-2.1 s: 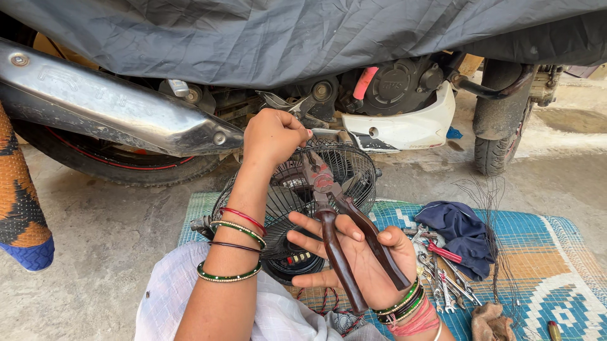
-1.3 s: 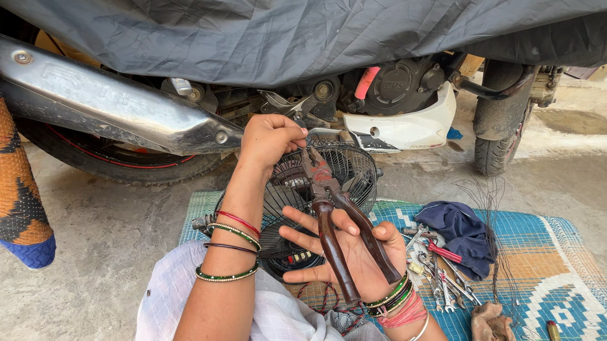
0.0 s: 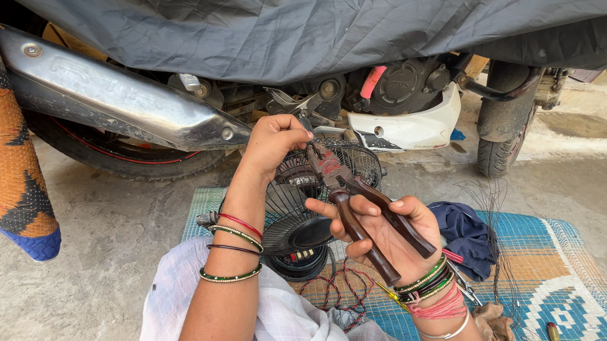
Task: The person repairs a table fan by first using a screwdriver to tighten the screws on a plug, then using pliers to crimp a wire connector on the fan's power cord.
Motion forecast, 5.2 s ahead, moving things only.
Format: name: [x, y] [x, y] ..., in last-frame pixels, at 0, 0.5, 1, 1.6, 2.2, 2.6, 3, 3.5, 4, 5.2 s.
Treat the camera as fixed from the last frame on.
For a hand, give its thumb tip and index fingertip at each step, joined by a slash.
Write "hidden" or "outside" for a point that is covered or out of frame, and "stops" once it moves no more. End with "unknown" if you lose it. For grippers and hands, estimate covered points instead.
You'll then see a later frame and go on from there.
pliers with dark brown handles: [352, 201] [353, 201] [372, 194] [397, 131] [400, 77] [381, 129] [409, 175] [371, 214] [352, 211] [357, 203]
left hand: [310, 136]/[304, 139] [309, 135]/[305, 138] [304, 110]/[308, 138] [298, 107]/[312, 136] [306, 110]/[318, 134] [330, 159]/[332, 145] [323, 149]/[322, 143] [320, 146]/[319, 141] [318, 147]/[318, 141] [309, 146]/[314, 143]
right hand: [398, 201]/[378, 215] [386, 208]/[335, 197] [399, 192]/[358, 195] [426, 135]/[382, 134] [361, 149]/[370, 126] [400, 142]/[388, 125] [448, 206]/[402, 162] [397, 246]/[372, 223] [378, 250]/[346, 218] [386, 228]/[360, 215]

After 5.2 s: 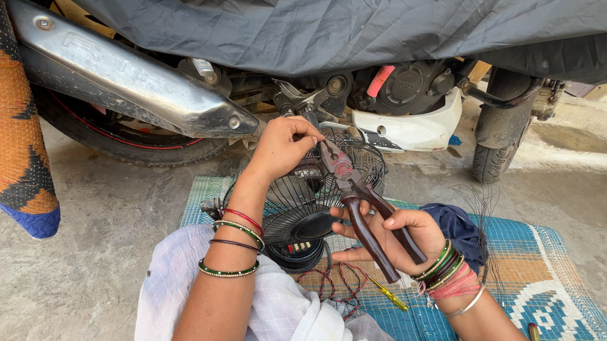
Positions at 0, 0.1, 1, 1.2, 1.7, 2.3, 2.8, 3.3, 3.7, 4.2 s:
pliers with dark brown handles: [360, 199] [360, 199] [382, 195] [394, 174] [378, 133] [397, 170] [373, 202] [363, 207] [369, 202] [379, 196]
left hand: [314, 141]/[319, 138] [313, 141]/[318, 138] [317, 144]/[324, 141] [315, 145]/[324, 141] [323, 154]/[327, 141] [329, 154]/[330, 143] [321, 150]/[326, 143] [315, 148]/[326, 144] stops
right hand: [388, 224]/[363, 210] [388, 225]/[363, 212] [403, 215]/[391, 204] [416, 195]/[392, 186] [417, 126]/[389, 126] [431, 201]/[413, 180] [396, 236]/[393, 225] [382, 233]/[349, 210] [386, 228]/[358, 209] [388, 230]/[371, 193]

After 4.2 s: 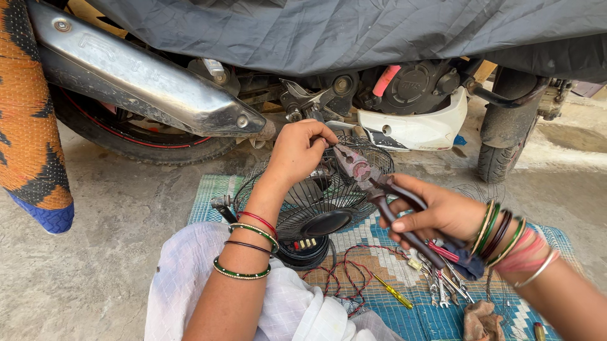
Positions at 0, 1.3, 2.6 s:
pliers with dark brown handles: [385, 193] [399, 99] [393, 83]
left hand: [322, 143]/[332, 140] [363, 156]/[350, 130] [357, 151]/[343, 129]
right hand: [394, 226]/[377, 191] [416, 98]/[376, 94] [403, 48]/[444, 12]

